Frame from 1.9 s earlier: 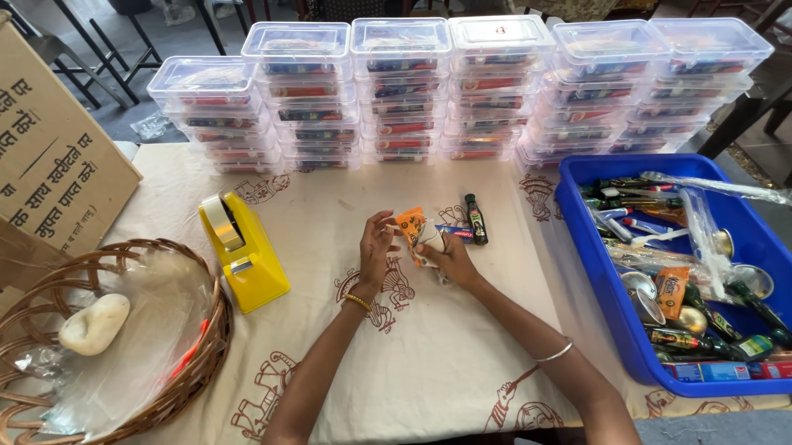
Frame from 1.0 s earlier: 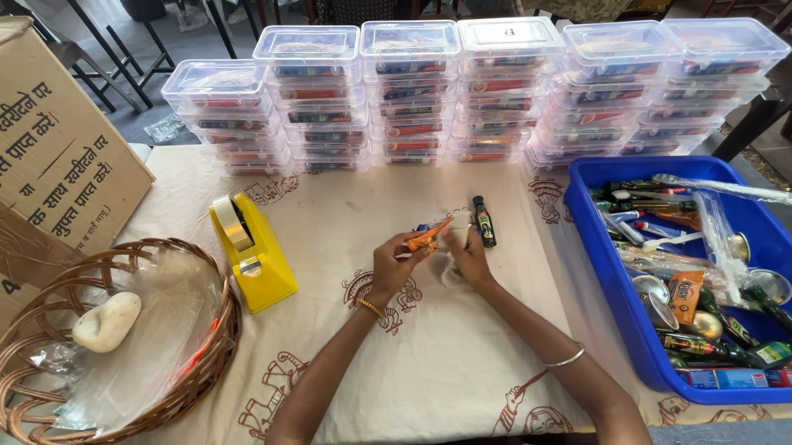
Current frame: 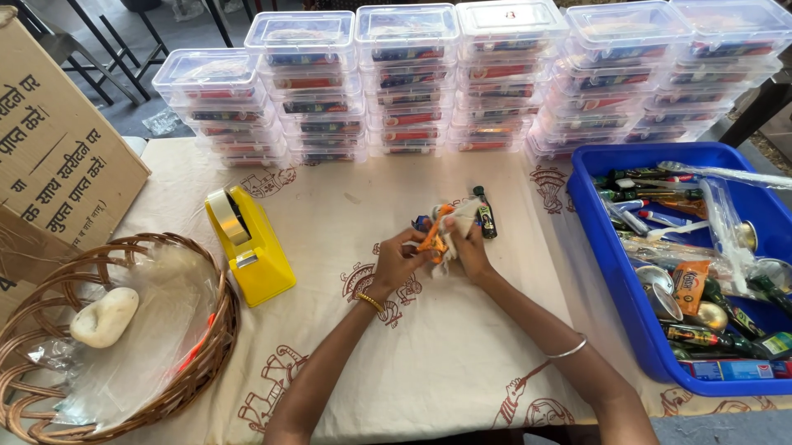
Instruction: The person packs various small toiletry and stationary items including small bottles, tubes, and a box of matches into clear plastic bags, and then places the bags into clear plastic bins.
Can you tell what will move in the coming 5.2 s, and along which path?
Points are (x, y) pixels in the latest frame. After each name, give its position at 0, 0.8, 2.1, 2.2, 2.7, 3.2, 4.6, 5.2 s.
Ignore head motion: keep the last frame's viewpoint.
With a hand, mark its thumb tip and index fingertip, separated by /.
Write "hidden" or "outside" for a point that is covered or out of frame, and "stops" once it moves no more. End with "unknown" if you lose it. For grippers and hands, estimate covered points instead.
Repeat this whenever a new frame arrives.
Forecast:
orange soap packet: (434, 234) (432, 220) (382, 213) stops
small dark green bottle: (485, 214) (485, 214) hidden hidden (489, 239) (491, 222) (431, 245) (432, 250)
blue and red toothpaste box: (424, 222) (424, 222) (424, 222) (424, 222) (428, 219) (420, 199) stops
white wiping cloth: (457, 225) (440, 236) (471, 198) (467, 201) (478, 213) (487, 198) (448, 226) (447, 229)
left hand: (435, 253)/(432, 240) (421, 242)/(421, 228) (379, 236)/(368, 213) (379, 236)/(369, 215) (378, 237)/(368, 216) (385, 236)/(374, 216) (430, 253)/(431, 267) (436, 260)/(432, 271)
right hand: (449, 221)/(437, 219) (424, 238)/(426, 231) (466, 203)/(483, 182) (467, 208)/(478, 191) (468, 223)/(486, 204) (479, 194)/(498, 182) (445, 221)/(436, 218) (440, 226)/(435, 219)

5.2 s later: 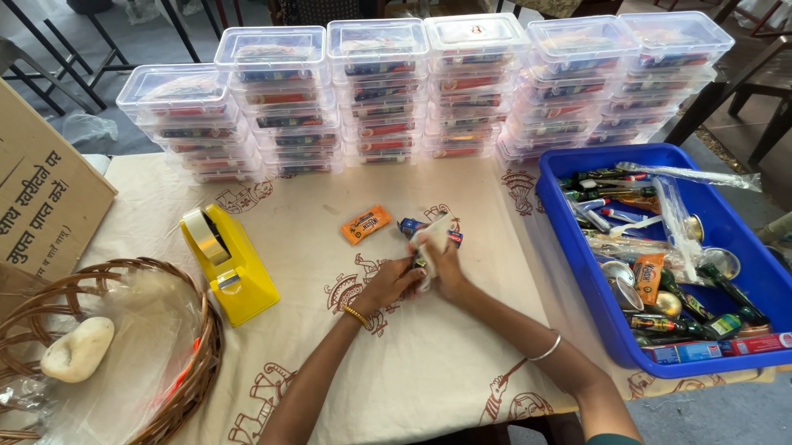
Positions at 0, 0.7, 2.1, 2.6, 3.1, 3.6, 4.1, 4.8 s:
small dark green bottle: (418, 260) (421, 254) (433, 252) (420, 260) (425, 256) (424, 226) (399, 249) (386, 244)
white wiping cloth: (432, 239) (440, 240) (461, 231) (436, 237) (442, 237) (426, 243) (422, 249) (395, 258)
left hand: (424, 270)/(420, 280) (422, 265)/(423, 271) (422, 270)/(419, 278) (423, 272)/(421, 279) (423, 273)/(423, 280) (419, 267)/(415, 272) (402, 249)/(403, 241) (388, 242)/(390, 237)
right hand: (425, 236)/(420, 229) (437, 223)/(428, 223) (466, 209)/(453, 225) (425, 228)/(414, 239) (439, 218)/(428, 227) (413, 244)/(408, 244) (405, 253)/(407, 259) (394, 275)/(405, 246)

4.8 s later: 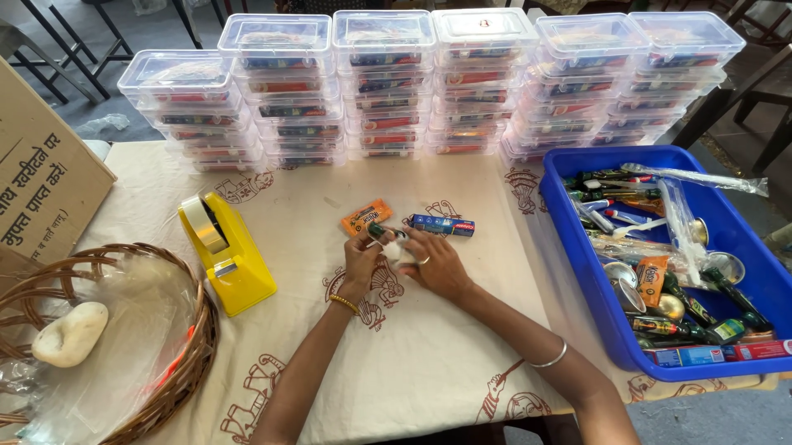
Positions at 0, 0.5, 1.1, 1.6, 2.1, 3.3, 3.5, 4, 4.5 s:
small dark green bottle: (389, 237) (395, 241) (389, 235) (402, 239) (389, 229) (412, 249) (415, 245) (409, 244) (421, 247)
white wiping cloth: (397, 251) (411, 257) (406, 245) (420, 238) (438, 225) (435, 228) (439, 224) (432, 232) (438, 245)
left hand: (390, 236)/(392, 231) (400, 247)/(402, 241) (377, 229)/(381, 224) (406, 249)/(403, 237) (397, 239)/(398, 230) (413, 251)/(410, 243) (416, 256)/(410, 239) (407, 251)/(402, 240) (410, 251)/(411, 234)
right hand: (395, 268)/(407, 239) (410, 247)/(409, 245) (402, 258)/(410, 226) (435, 229)/(422, 242) (465, 220)/(446, 209) (438, 231)/(438, 208) (435, 225)/(434, 216) (428, 231)/(433, 225) (429, 225)/(425, 239)

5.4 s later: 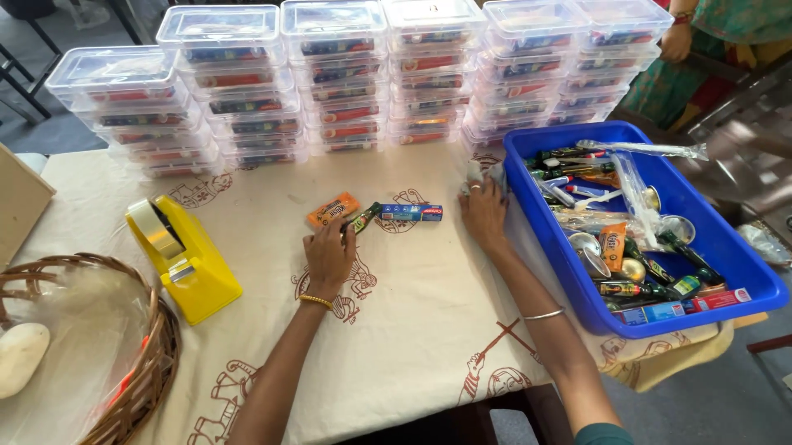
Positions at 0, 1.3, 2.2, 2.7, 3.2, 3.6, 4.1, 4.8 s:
blue and red toothpaste box: (412, 213) (407, 227) (423, 216) (421, 236) (424, 239) (422, 230) (447, 205) (410, 224)
white wiping cloth: (480, 179) (420, 201) (403, 224) (418, 217) (438, 209) (415, 216) (425, 216) (406, 228)
left hand: (349, 225)/(343, 220) (408, 243)/(393, 218) (401, 258)/(386, 234) (405, 257)/(395, 235) (389, 242)/(396, 236) (398, 245)/(404, 239) (406, 256)/(408, 249) (401, 251)/(403, 233)
right hand: (460, 197)/(471, 184) (425, 209)/(417, 198) (405, 224)/(399, 213) (410, 216)/(415, 205) (439, 195)/(420, 202) (407, 220)/(408, 211) (423, 206)/(417, 204) (403, 231)/(392, 223)

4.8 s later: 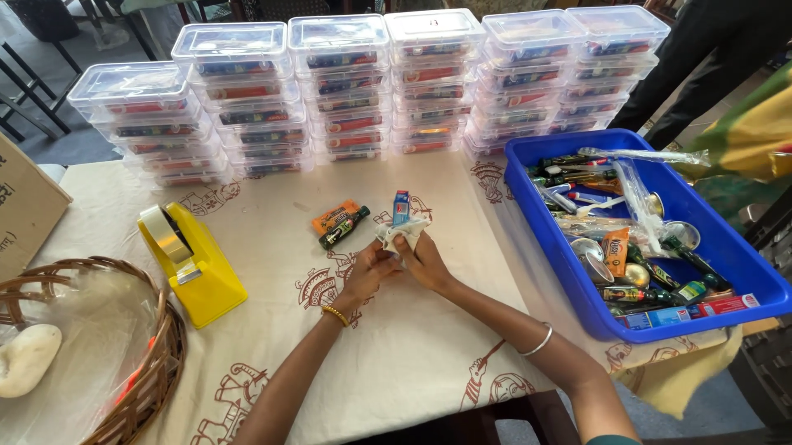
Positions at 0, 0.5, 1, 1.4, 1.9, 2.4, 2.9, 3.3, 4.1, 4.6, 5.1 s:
blue and red toothpaste box: (398, 222) (402, 215) (406, 215) (405, 217) (403, 217) (405, 215) (408, 213) (377, 224) (369, 245) (364, 244) (356, 224)
white wiping cloth: (402, 232) (403, 230) (403, 227) (406, 231) (403, 230) (405, 229) (402, 232) (401, 238) (402, 244) (396, 243) (466, 191)
left hand: (398, 256)/(400, 238) (396, 253)/(402, 258) (397, 251)/(402, 261) (402, 256)/(405, 264) (401, 255)/(404, 264) (404, 256)/(407, 264) (404, 256)/(403, 265) (370, 231)/(360, 224) (379, 245)/(376, 235) (373, 241)/(370, 234) (350, 229)/(342, 223)
right hand: (398, 235)/(389, 227) (400, 228)/(390, 222) (401, 226)/(391, 235) (408, 225)/(397, 232) (403, 226)/(392, 237) (409, 220)/(397, 233) (407, 223)/(394, 233) (395, 237)/(396, 245) (391, 256)/(403, 228) (390, 256)/(396, 231) (440, 203)/(483, 171)

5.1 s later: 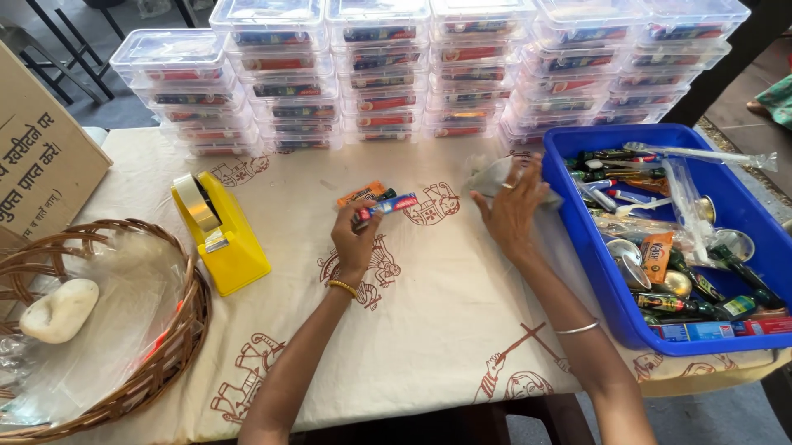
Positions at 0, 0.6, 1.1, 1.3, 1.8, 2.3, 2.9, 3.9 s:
blue and red toothpaste box: (386, 206) (411, 219) (418, 219) stops
clear plastic bag: hidden hidden hidden hidden (102, 317) (129, 296) (140, 285) (408, 165)
left hand: (380, 211)/(372, 203) (342, 196)/(333, 191) (149, 269)/(108, 258) (140, 266)/(120, 268) (128, 246)/(125, 268) (109, 240)/(101, 265) (100, 225)/(87, 230) (383, 172)/(391, 164)
right hand: (473, 191)/(523, 160) (419, 239)/(421, 231) (421, 241)/(423, 234) (422, 241)/(424, 234) (424, 244)/(426, 234) (426, 243)/(428, 234) (426, 244)/(427, 234) (433, 228)/(449, 188)

